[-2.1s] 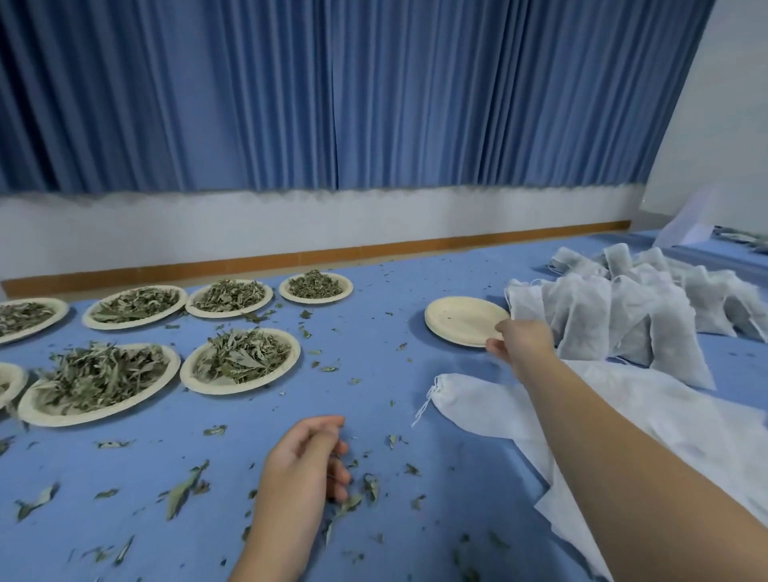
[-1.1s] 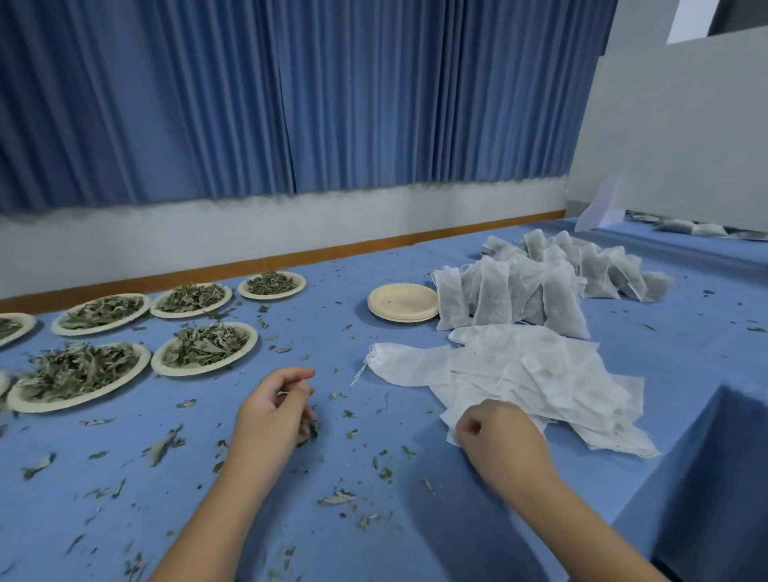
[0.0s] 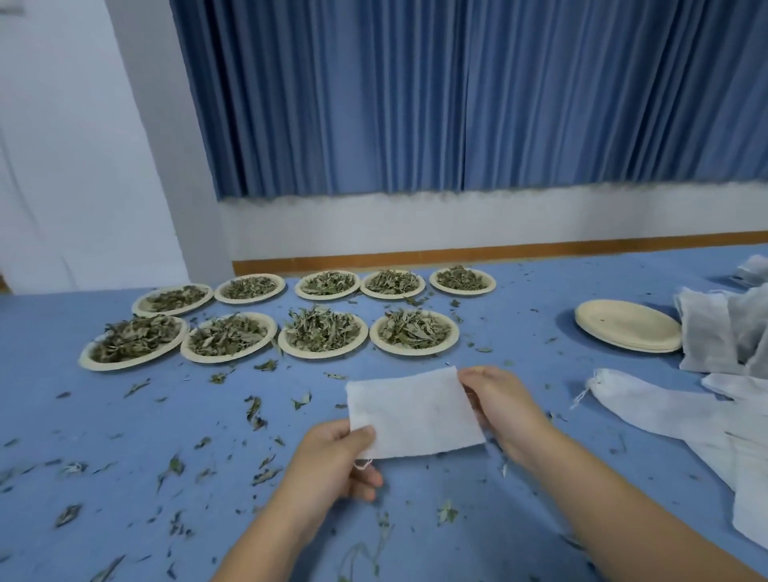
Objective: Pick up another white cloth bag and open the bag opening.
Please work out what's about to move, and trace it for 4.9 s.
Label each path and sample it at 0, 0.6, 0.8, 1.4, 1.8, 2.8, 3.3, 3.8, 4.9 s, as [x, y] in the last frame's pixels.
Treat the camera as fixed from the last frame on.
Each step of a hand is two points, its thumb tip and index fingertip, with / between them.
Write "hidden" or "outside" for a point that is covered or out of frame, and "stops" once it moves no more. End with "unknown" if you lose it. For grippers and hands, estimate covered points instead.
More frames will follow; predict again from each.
white cloth drawstring bag: [414, 414] [385, 414] [379, 410] [311, 390] [313, 396] [356, 392] [351, 402] [334, 397] [343, 412]
paper plate of dried herbs: [414, 332] [413, 333] [415, 336] [457, 429] [435, 498] [421, 516] stops
bunch of dried herbs: [414, 328] [412, 329] [414, 332] [452, 419] [431, 486] [410, 500] [410, 500] [410, 500] [390, 501]
left hand: [371, 428]/[384, 444] [350, 408]/[368, 422] [338, 406]/[357, 416] [272, 393]/[277, 417] [268, 381]/[272, 421] [344, 401]/[344, 419] [332, 392]/[329, 408] [315, 411]/[317, 383] [316, 399]/[322, 404]
right hand: [459, 373]/[454, 383] [444, 340]/[445, 343] [449, 344]/[452, 343] [508, 428]/[495, 419] [482, 468]/[472, 454] [354, 375]/[361, 377] [370, 389]/[363, 377] [360, 397]/[350, 377] [343, 513]/[349, 452]

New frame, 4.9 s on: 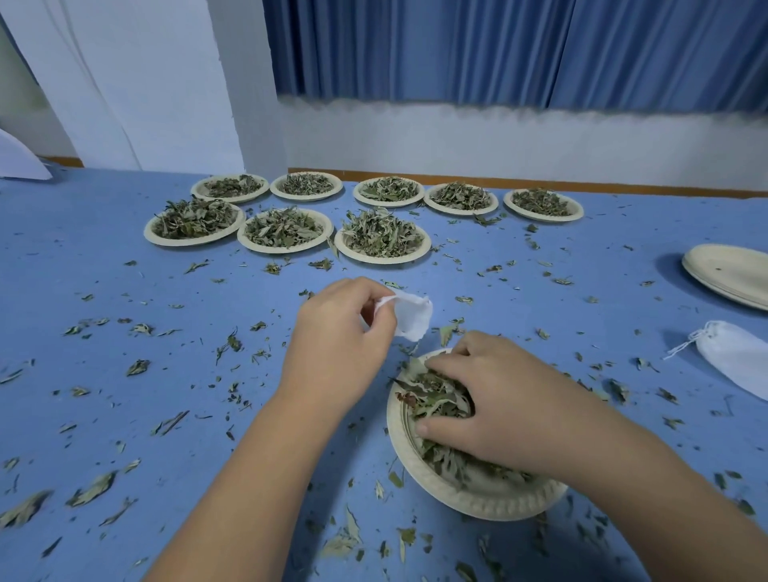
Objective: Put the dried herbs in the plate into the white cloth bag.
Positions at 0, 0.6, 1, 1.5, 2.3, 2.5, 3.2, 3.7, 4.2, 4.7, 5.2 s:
white cloth drawstring bag: [410, 316] [412, 323] [412, 323] [412, 322] [413, 323] [413, 321] [433, 327] [426, 326] [428, 323] [444, 331] [442, 331]
bunch of dried herbs: [454, 414] [446, 413] [441, 410] [441, 408] [438, 409] [441, 406] [456, 375] [445, 350] [447, 353] [462, 347] [452, 351]
left hand: [382, 298]/[388, 304] [386, 302]/[394, 307] [388, 299]/[396, 307] [385, 300]/[395, 304] [386, 302]/[395, 305] [387, 299]/[394, 302] [413, 312]/[415, 312] [425, 319]/[434, 328] [427, 317]/[442, 328] [425, 313]/[435, 324] [434, 320]/[443, 330]
right hand: [405, 416]/[411, 358] [423, 397]/[424, 376] [416, 418]/[439, 398] [442, 398]/[440, 396] [430, 388]/[421, 382] [438, 382]/[419, 373] [468, 347]/[459, 353] [433, 327]/[436, 328] [434, 337]/[428, 337] [429, 369]/[450, 294] [451, 349]/[450, 337]

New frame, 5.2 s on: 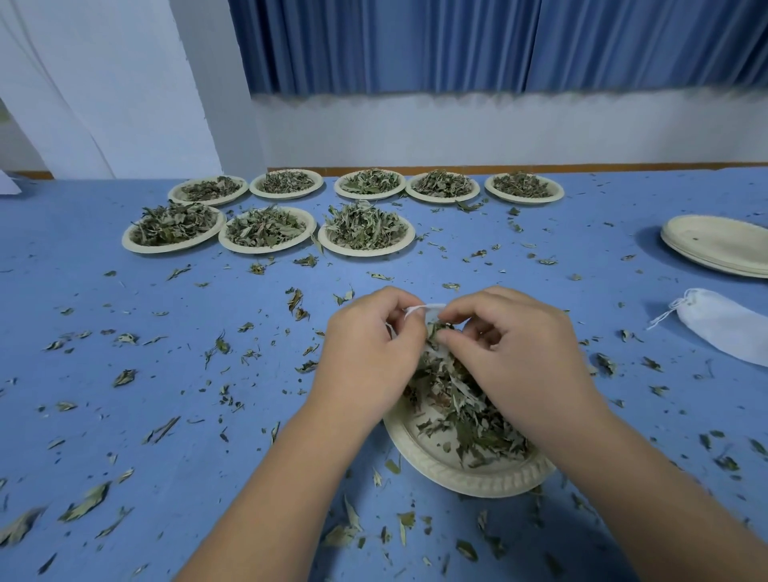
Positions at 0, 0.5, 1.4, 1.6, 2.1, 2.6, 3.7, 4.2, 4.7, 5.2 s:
white cloth drawstring bag: [428, 317] [430, 328] [435, 330] [435, 328] [437, 330] [430, 329] [422, 312] [425, 312] [412, 310] [394, 302]
bunch of dried herbs: [439, 336] [440, 335] [442, 335] [437, 329] [440, 324] [436, 322] [472, 400] [472, 400] [472, 400] [459, 402]
left hand: [419, 307]/[429, 316] [424, 305]/[439, 313] [419, 304]/[430, 315] [417, 302]/[428, 313] [430, 309]/[442, 317] [423, 302]/[435, 308] [412, 296]/[429, 301] [402, 286]/[421, 292] [389, 286]/[406, 297] [372, 280]/[389, 286]
right hand: [438, 334]/[436, 322] [442, 326]/[437, 315] [444, 362]/[455, 342] [449, 349]/[457, 343] [441, 338]/[432, 341] [436, 334]/[443, 325] [411, 321]/[409, 309] [410, 319]/[397, 291] [429, 318]/[426, 289] [429, 445]/[408, 357]

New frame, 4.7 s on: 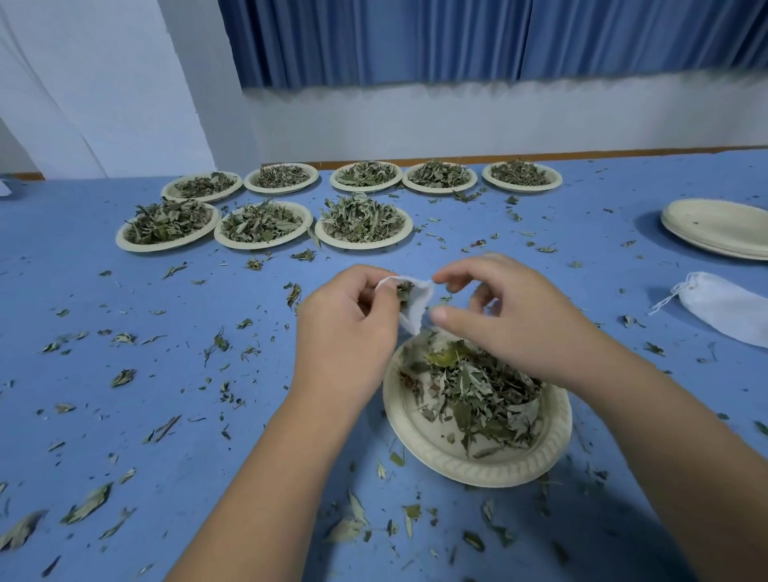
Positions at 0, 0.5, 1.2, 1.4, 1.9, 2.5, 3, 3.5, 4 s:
white cloth drawstring bag: [413, 301] [394, 293] [405, 302] [408, 306] [415, 313] [439, 313] [438, 333] [441, 334] [438, 319]
bunch of dried herbs: [476, 390] [462, 393] [453, 392] [458, 387] [467, 347] [452, 337] [456, 336] [449, 326] [442, 310]
left hand: [388, 277]/[406, 288] [371, 271]/[388, 277] [385, 279]/[404, 289] [389, 282]/[408, 292] [396, 290]/[417, 298] [431, 301]/[450, 307] [432, 299]/[453, 305] [433, 301]/[455, 309] [427, 296]/[447, 302]
right hand: [430, 309]/[426, 279] [433, 437]/[409, 349] [433, 389]/[417, 374] [436, 385]/[429, 379] [463, 330]/[468, 324] [456, 329]/[465, 340] [447, 310]/[436, 303] [444, 323]/[437, 318] [434, 313]/[448, 288]

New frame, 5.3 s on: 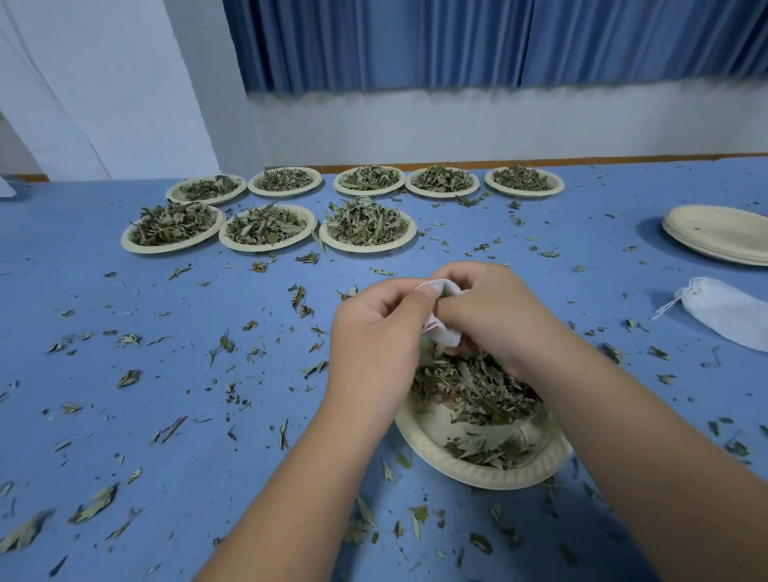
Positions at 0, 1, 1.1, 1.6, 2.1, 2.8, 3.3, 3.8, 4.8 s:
white cloth drawstring bag: [440, 312] [408, 290] [406, 289] [416, 297] [415, 301] [417, 304] [435, 322] [447, 323] [448, 330]
bunch of dried herbs: [478, 396] [478, 396] [478, 396] [480, 426] [463, 424] [485, 373] [467, 324] [456, 323] [454, 327]
left hand: [430, 287]/[456, 294] [376, 262]/[400, 269] [373, 262]/[398, 268] [384, 269]/[406, 273] [385, 271]/[408, 275] [391, 274]/[413, 281] [417, 295]/[436, 299] [436, 295]/[452, 310] [437, 301]/[455, 309]
right hand: [429, 316]/[421, 307] [500, 446]/[458, 360] [493, 478]/[449, 373] [473, 455]/[452, 417] [485, 426]/[481, 438] [480, 385]/[509, 403] [465, 336]/[493, 356] [479, 324]/[511, 344] [445, 329]/[465, 340]

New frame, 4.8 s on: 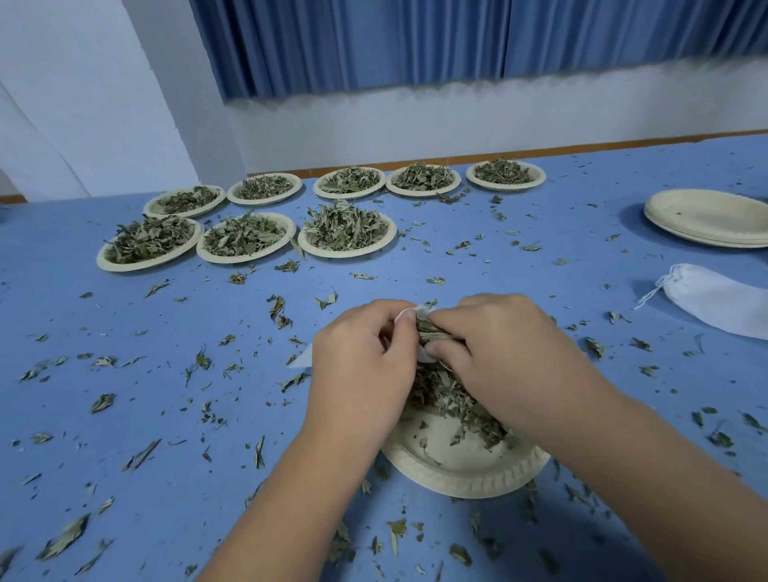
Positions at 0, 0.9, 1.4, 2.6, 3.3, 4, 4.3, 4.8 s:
bunch of dried herbs: [428, 331] [422, 328] [416, 324] [427, 322] [423, 321] [413, 321] [417, 325] hidden
left hand: [407, 307]/[426, 314] [414, 306]/[439, 319] [399, 300]/[430, 297] [417, 300]/[446, 310] [413, 302]/[440, 303] [391, 292]/[414, 296] [397, 295]/[422, 306] [401, 297]/[426, 295]
right hand: [416, 335]/[439, 345] [424, 317]/[423, 341] [411, 321]/[400, 312] [431, 332]/[430, 321] [427, 318]/[422, 321] [444, 291]/[441, 280] [434, 281]/[435, 263] [407, 309]/[410, 328]

